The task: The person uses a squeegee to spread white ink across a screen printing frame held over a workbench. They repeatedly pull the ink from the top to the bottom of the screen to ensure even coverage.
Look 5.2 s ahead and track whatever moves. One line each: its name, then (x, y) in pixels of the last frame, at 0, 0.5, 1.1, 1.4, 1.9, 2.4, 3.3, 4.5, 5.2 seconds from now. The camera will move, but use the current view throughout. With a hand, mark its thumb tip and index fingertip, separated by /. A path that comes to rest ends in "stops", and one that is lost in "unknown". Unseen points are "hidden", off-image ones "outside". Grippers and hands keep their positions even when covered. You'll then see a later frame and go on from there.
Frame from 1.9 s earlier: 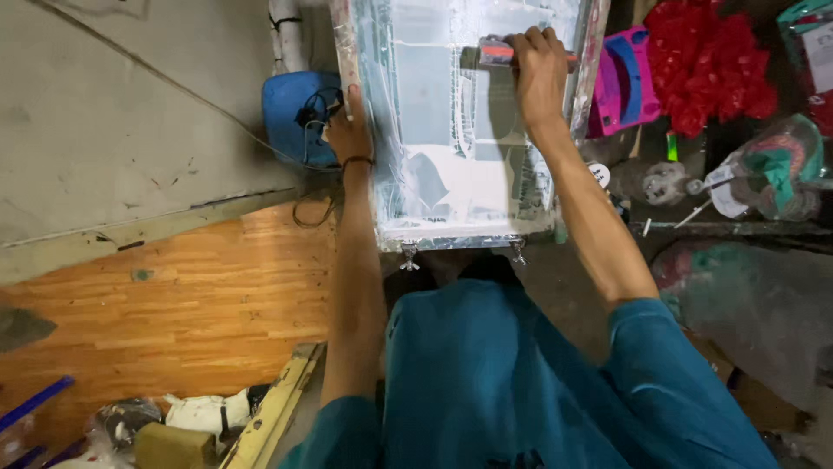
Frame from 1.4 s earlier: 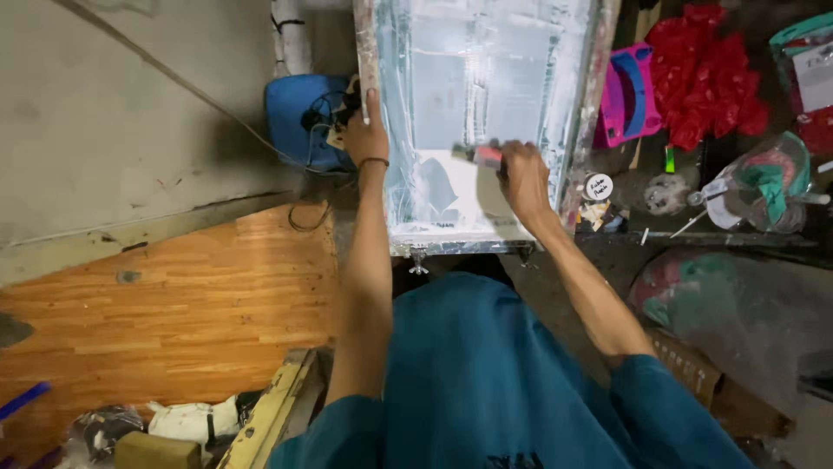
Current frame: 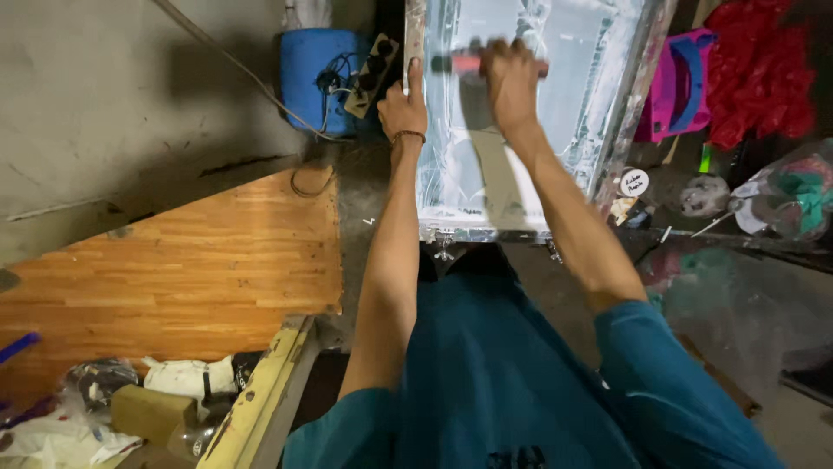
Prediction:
squeegee with red-striped handle: (495, 64) (519, 198) (559, 216) (547, 223) (509, 221) (502, 226) (471, 231) (495, 179) (507, 228)
wooden screen printing frame: (518, 91) (536, 78) (526, 73) (529, 77) (535, 107) (531, 121) (522, 132) stops
left hand: (415, 64)/(415, 90) (406, 58)/(407, 76) (390, 66)/(390, 76) (395, 72)/(396, 84) (407, 85)/(407, 75) (414, 87)/(417, 86) (423, 92)/(424, 76) (413, 97)/(421, 93) (413, 97)/(419, 88)
right hand: (496, 65)/(490, 71) (510, 211)/(506, 187) (550, 223)/(559, 203) (544, 234)/(543, 213) (510, 226)/(496, 212) (497, 219)/(490, 210) (460, 232)/(457, 221) (497, 183)/(493, 161) (502, 226)/(493, 220)

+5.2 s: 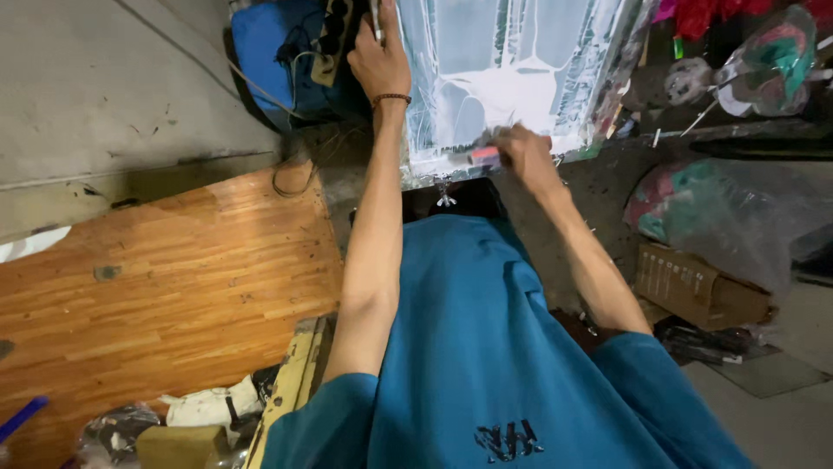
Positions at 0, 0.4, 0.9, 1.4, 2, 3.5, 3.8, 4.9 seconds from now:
squeegee with red-striped handle: (505, 152) (524, 153) (539, 151) (554, 145) (555, 141) (549, 129) (554, 95) (566, 53)
wooden screen printing frame: (505, 39) (504, 42) (515, 38) (510, 27) (501, 19) (502, 15) outside outside
left hand: (386, 17)/(388, 17) (383, 18)/(388, 24) (378, 17)/outside (372, 15)/(371, 6) (369, 8)/(363, 8) (366, 10)/outside outside/(375, 12) (366, 9)/(375, 32)
right hand: (500, 152)/(489, 148) (518, 143)/(507, 140) (537, 142)/(524, 137) (553, 139)/(550, 141) (549, 140)/(549, 138) (546, 128)/(537, 112) (549, 101)/(541, 85) (572, 61)/(555, 31)

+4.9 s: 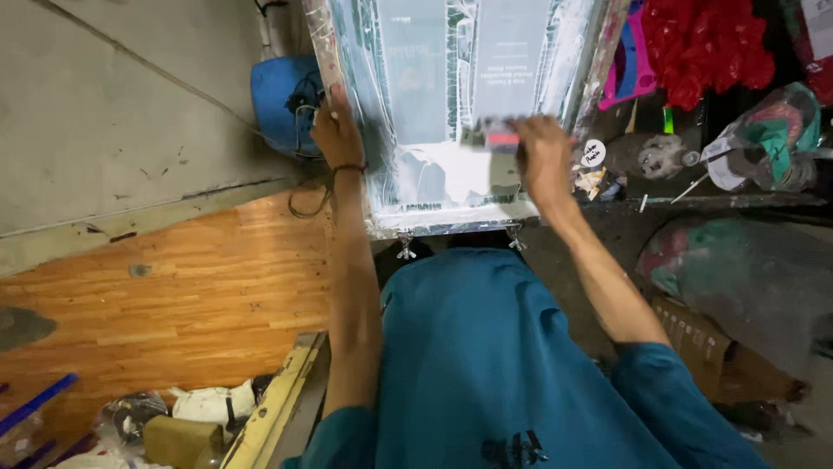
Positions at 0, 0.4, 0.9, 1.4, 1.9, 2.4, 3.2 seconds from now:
squeegee with red-striped handle: (521, 135) (504, 58) (462, 163) (438, 15) (432, 55) (469, 172) (483, 208)
left hand: (335, 92)/(350, 105) (349, 87)/(352, 99) (349, 80)/(358, 93) (348, 94)/(360, 103) (359, 82)/(369, 106) (350, 79)/(359, 89) (322, 92)/(339, 104)
right hand: (528, 142)/(509, 117) (499, 50)/(489, 37) (453, 162)/(454, 166) (433, 24)/(410, 9) (422, 53)/(424, 55) (459, 186)/(452, 159) (468, 220)/(468, 204)

